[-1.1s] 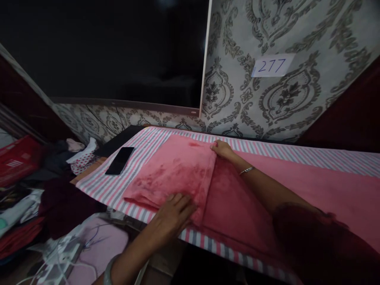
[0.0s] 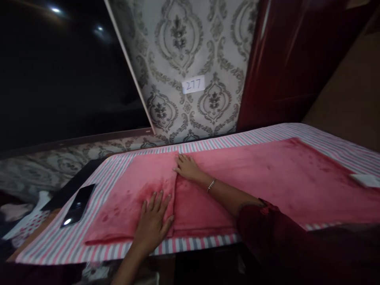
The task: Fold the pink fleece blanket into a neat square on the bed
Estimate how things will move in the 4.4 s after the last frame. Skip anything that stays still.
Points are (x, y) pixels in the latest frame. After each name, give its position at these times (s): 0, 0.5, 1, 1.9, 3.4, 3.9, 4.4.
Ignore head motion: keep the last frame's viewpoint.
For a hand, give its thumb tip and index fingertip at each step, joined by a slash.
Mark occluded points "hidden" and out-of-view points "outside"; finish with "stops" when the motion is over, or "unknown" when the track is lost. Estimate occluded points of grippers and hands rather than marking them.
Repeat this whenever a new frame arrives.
pink fleece blanket: (220, 186) (209, 190) (206, 186) (200, 191) (190, 186) (188, 183) (188, 186)
left hand: (169, 214)/(170, 196) (190, 174)/(191, 164) (197, 170)/(195, 161) (198, 170)/(197, 161) (235, 149)/(224, 140) (220, 152)/(208, 143) (209, 153)/(198, 145)
right hand: (174, 168)/(175, 158) (252, 154)/(253, 146) (329, 159)/(332, 163) (300, 152)/(292, 150) (261, 211)/(243, 188) (240, 211)/(227, 195) (228, 213)/(213, 203)

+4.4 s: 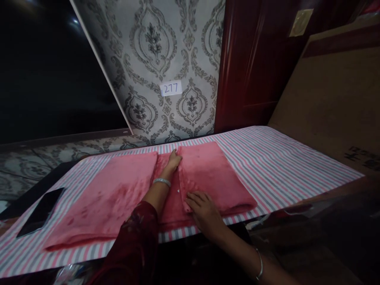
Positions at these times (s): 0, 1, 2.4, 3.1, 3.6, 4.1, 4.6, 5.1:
left hand: (185, 154)/(176, 146) (183, 156)/(174, 148) (187, 198)/(178, 176) (185, 160)/(187, 153) (194, 160)/(190, 152) (193, 160)/(190, 151) (194, 161)/(190, 152) (192, 157)/(189, 151)
right hand: (195, 208)/(181, 200) (191, 213)/(183, 201) (242, 203)/(227, 191) (188, 205)/(175, 188) (185, 211)/(174, 194) (193, 154)/(188, 147) (200, 154)/(202, 148) (202, 152)/(203, 147)

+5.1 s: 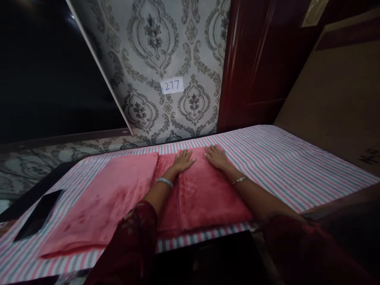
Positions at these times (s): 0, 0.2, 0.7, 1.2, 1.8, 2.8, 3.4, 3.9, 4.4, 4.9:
left hand: (194, 159)/(191, 151) (200, 169)/(193, 157) unknown
right hand: (205, 153)/(205, 147) (210, 162)/(208, 154) (208, 177)/(207, 165) (210, 177)/(209, 165) (193, 227)/(182, 205) (205, 215)/(185, 201) (194, 218)/(188, 201) (212, 207)/(209, 187) (205, 156)/(206, 148) (203, 152)/(204, 147)

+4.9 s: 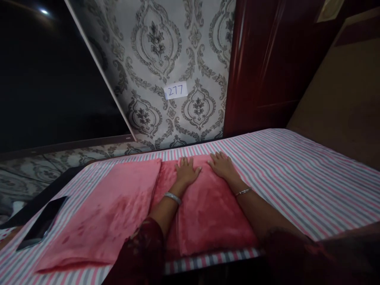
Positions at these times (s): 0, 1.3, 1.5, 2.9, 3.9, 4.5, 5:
pink fleece blanket: (163, 202) (163, 199) (166, 198) (171, 208) (163, 216) (169, 214) (208, 196)
left hand: (200, 165)/(192, 156) (212, 223)/(203, 195) (210, 223)/(203, 198) (86, 232)/(78, 226) (71, 229)/(54, 212) (156, 233)/(168, 212) (187, 215)/(185, 194)
right hand: (208, 158)/(210, 153) (223, 194)/(223, 178) (225, 192)/(223, 178) (184, 196)/(183, 181) (170, 179)/(167, 171) (146, 165)/(147, 160) (226, 167)/(224, 168)

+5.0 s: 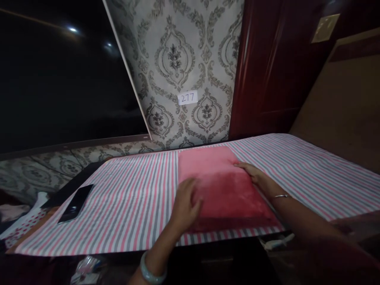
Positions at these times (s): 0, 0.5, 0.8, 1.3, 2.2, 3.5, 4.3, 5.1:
pink fleece blanket: (217, 186) (216, 183) (218, 186) (220, 185) (220, 186) (203, 183) (204, 183) (198, 190)
left hand: (200, 197)/(198, 181) (184, 185)/(177, 179) (185, 187)/(177, 180) (193, 190)/(180, 182) (198, 212)/(180, 193) (165, 186)/(167, 188) (176, 199)/(160, 184) (164, 189)/(153, 177)
right hand: (232, 164)/(230, 165) (227, 148)/(226, 145) (234, 162)/(235, 162) (235, 160)/(238, 158) (230, 157)/(235, 156) (248, 179)/(248, 180) (241, 179)/(244, 172) (226, 173)/(223, 168)

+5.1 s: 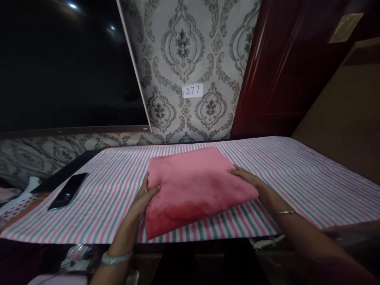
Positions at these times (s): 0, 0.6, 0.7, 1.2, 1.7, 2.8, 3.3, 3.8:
pink fleece blanket: (196, 186) (202, 179) (202, 177) (205, 177) (203, 178) (201, 177) stops
left hand: (161, 182)/(150, 169) (169, 170)/(166, 165) (167, 172)/(164, 170) (160, 187)/(157, 192) (158, 198)/(154, 197) (171, 155)/(173, 155) (171, 149)/(166, 142) (167, 152)/(161, 149)
right hand: (226, 171)/(223, 166) (238, 178)/(238, 177) (238, 180)/(238, 181) (240, 177)/(243, 182) (251, 195)/(249, 197) (227, 156)/(226, 152) unknown

